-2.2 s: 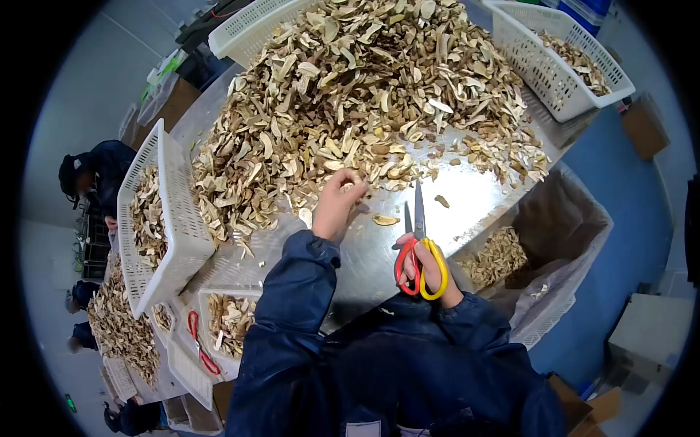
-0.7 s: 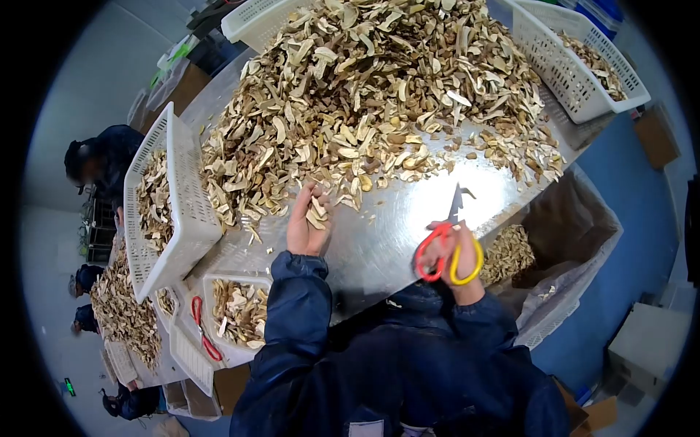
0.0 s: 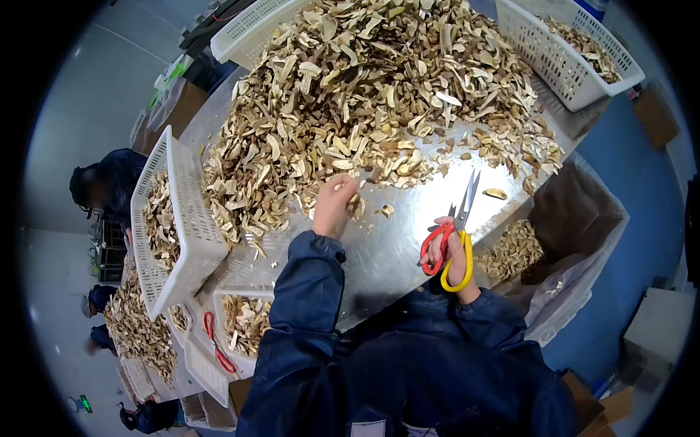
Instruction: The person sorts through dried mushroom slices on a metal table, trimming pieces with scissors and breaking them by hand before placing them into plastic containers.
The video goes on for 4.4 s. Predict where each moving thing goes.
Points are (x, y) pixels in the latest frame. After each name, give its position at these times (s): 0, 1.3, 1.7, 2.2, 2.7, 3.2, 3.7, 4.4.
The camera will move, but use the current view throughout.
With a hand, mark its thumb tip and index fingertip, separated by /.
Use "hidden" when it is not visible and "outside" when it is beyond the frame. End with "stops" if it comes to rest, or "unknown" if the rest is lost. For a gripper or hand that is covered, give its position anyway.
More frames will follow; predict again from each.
scissors with red and yellow handles: (459, 227) (430, 257) (447, 225) (448, 226) (448, 225) (448, 223) (445, 221) (363, 260)
small handful of dried mushroom slices: (350, 199) (387, 224) (375, 181) (382, 183) (383, 182) (373, 181) (287, 263) (252, 322)
left hand: (357, 190)/(358, 190) (385, 207)/(393, 203) (382, 167)/(382, 165) (393, 185)/(391, 180) (394, 179)/(393, 176) (368, 165)/(379, 164) (274, 252)/(290, 240) (255, 321)/(251, 310)
right hand: (455, 230)/(436, 222) (419, 267)/(423, 256) (444, 228)/(428, 223) (446, 228)/(429, 222) (444, 228)/(429, 222) (444, 228)/(429, 222) (443, 221)/(423, 215) (358, 272)/(364, 254)

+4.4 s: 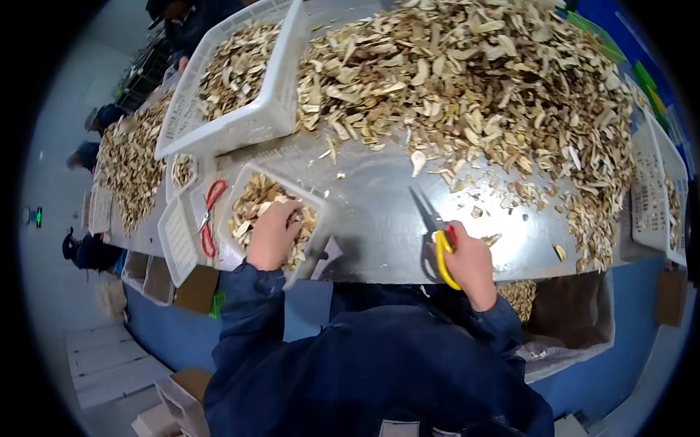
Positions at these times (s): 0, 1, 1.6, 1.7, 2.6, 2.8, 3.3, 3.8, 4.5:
scissors with red and yellow handles: (440, 232) (441, 250) (436, 257) (435, 260) (416, 244) (430, 237) stops
small brown mushroom piece: hidden (402, 201) (422, 210) (421, 211) hidden hidden hidden hidden hidden
left hand: (295, 223)/(298, 209) (401, 207)/(407, 186) (408, 222)/(411, 236) (410, 223)/(410, 239) (416, 170)/(415, 154) (434, 166)/(434, 152) (421, 146)/(427, 145) (430, 143)/(443, 130) (426, 142)/(434, 139)
right hand: (439, 241)/(452, 229) (428, 279)/(452, 237) (424, 281)/(448, 240) (423, 280)/(444, 245) (426, 258)/(438, 244) (436, 259)/(449, 240) (478, 154)/(488, 153) (464, 151)/(462, 161) (446, 156)/(444, 163)

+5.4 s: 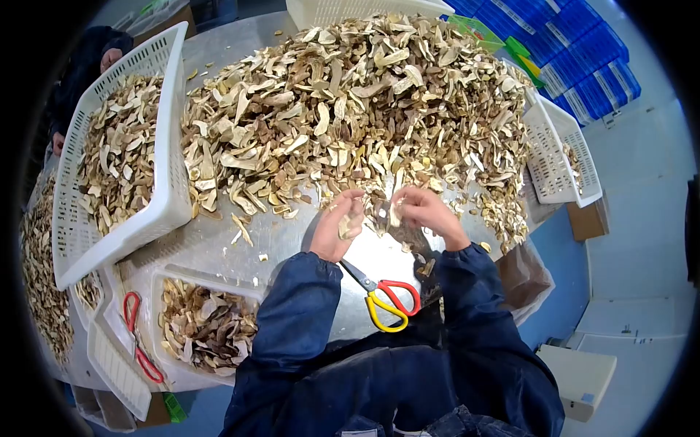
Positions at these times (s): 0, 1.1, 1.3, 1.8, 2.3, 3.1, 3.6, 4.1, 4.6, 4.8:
large handful of dried mushroom slices: (347, 224) (358, 224) (364, 226) (352, 233) (350, 234) (350, 233) stops
left hand: (348, 199)/(361, 194) (367, 209)/(374, 208) (361, 203)/(375, 208) (359, 213)/(364, 207) (358, 211)/(366, 203) (355, 210)/(365, 199) (353, 209)/(362, 198) stops
right hand: (398, 208)/(392, 202) (375, 218)/(375, 220) (379, 220)/(380, 221) (429, 174)/(432, 173) (452, 199)/(447, 201) (416, 197)/(418, 196) (448, 203)/(444, 209) (446, 216)/(436, 222) (449, 225)/(439, 231) (413, 217)/(414, 214)

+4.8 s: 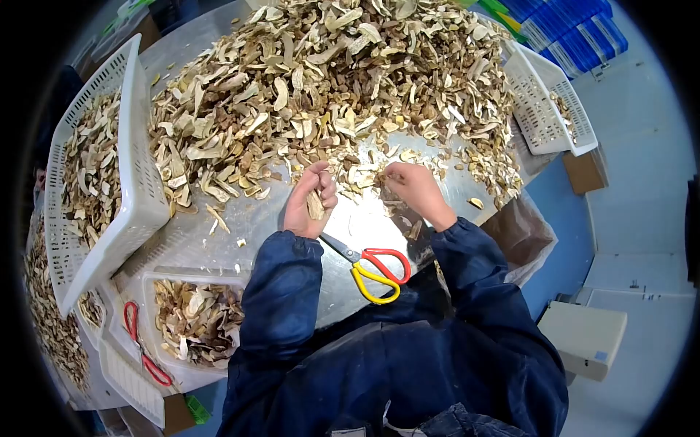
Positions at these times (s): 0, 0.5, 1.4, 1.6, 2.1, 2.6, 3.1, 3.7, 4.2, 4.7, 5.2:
left hand: (315, 177)/(323, 163) (295, 170)/(305, 160) (295, 168)/(304, 156) (298, 170)/(306, 160) (305, 170)/(317, 157) (300, 170)/(309, 156) (302, 171)/(313, 155) (296, 170)/(306, 158) (288, 167)/(301, 151) (297, 170)/(303, 159) (310, 173)/(321, 155)
right hand: (390, 178)/(391, 175) (381, 159)/(381, 163) (333, 152)/(330, 143) (331, 156)/(328, 142) (360, 151)/(358, 154) (366, 178)/(378, 172) (394, 158)/(377, 166) (345, 148)/(345, 143) (344, 160)/(342, 156) (368, 143)/(366, 148) (371, 124)/(369, 119)

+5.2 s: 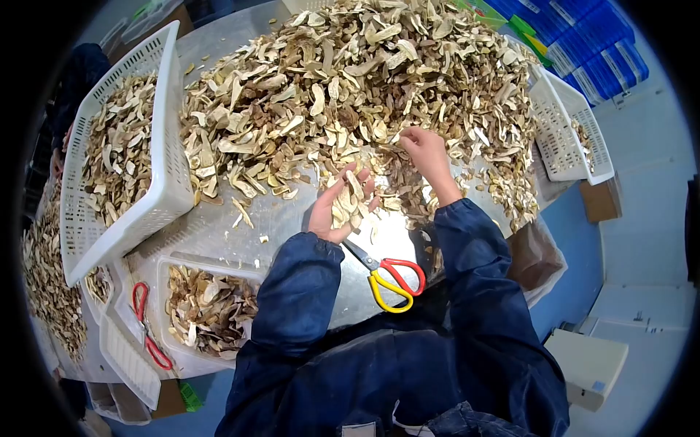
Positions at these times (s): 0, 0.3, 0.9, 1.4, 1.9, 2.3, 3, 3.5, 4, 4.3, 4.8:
left hand: (340, 179)/(351, 164) (335, 178)/(347, 162) (326, 176)/(337, 161) (333, 177)/(345, 163) (329, 177)/(336, 169) stops
right hand: (402, 138)/(400, 134) (389, 161)/(393, 159) (391, 181)/(391, 177) (356, 194)/(367, 199) (415, 138)/(412, 132) (423, 148)/(422, 149) (413, 147)/(408, 149) (384, 149)/(390, 148) (367, 139)/(379, 135) (413, 137)/(401, 138) (380, 158)/(372, 148)

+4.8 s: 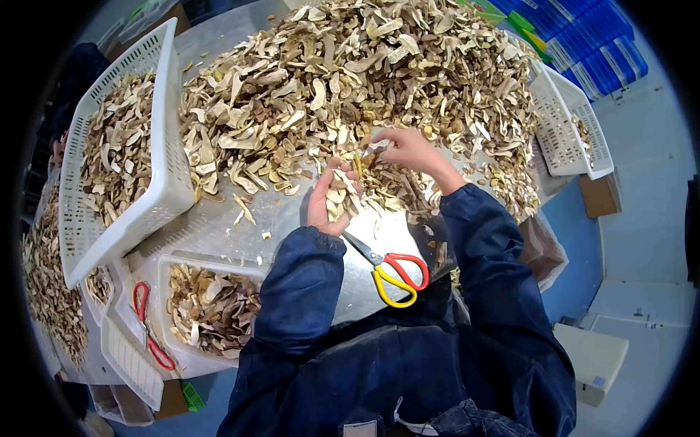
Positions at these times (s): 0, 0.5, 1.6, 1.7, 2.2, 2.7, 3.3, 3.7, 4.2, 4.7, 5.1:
large handful of dried mushroom slices: (342, 194) (342, 194) (342, 195) (342, 195) (342, 196) (342, 195) (340, 196) (365, 215) (388, 233) (253, 323) (220, 332)
left hand: (328, 170)/(335, 160) (328, 170)/(333, 159) (329, 171)/(334, 160) (329, 171)/(335, 160) (330, 170)/(336, 160) (328, 170)/(333, 160) (328, 170)/(333, 159) (353, 188)/(360, 179) (373, 206)/(390, 199) (219, 324)/(231, 294) (178, 349)/(181, 325)
right hand: (382, 153)/(375, 142) (440, 129)/(429, 130) (400, 149)/(391, 139) (405, 151)/(394, 141) (427, 145)/(424, 143) (409, 162)/(399, 150) (414, 188)/(416, 182) (434, 180)/(426, 177) (400, 215)/(391, 197) (369, 239)/(343, 222) (303, 240)/(296, 247)

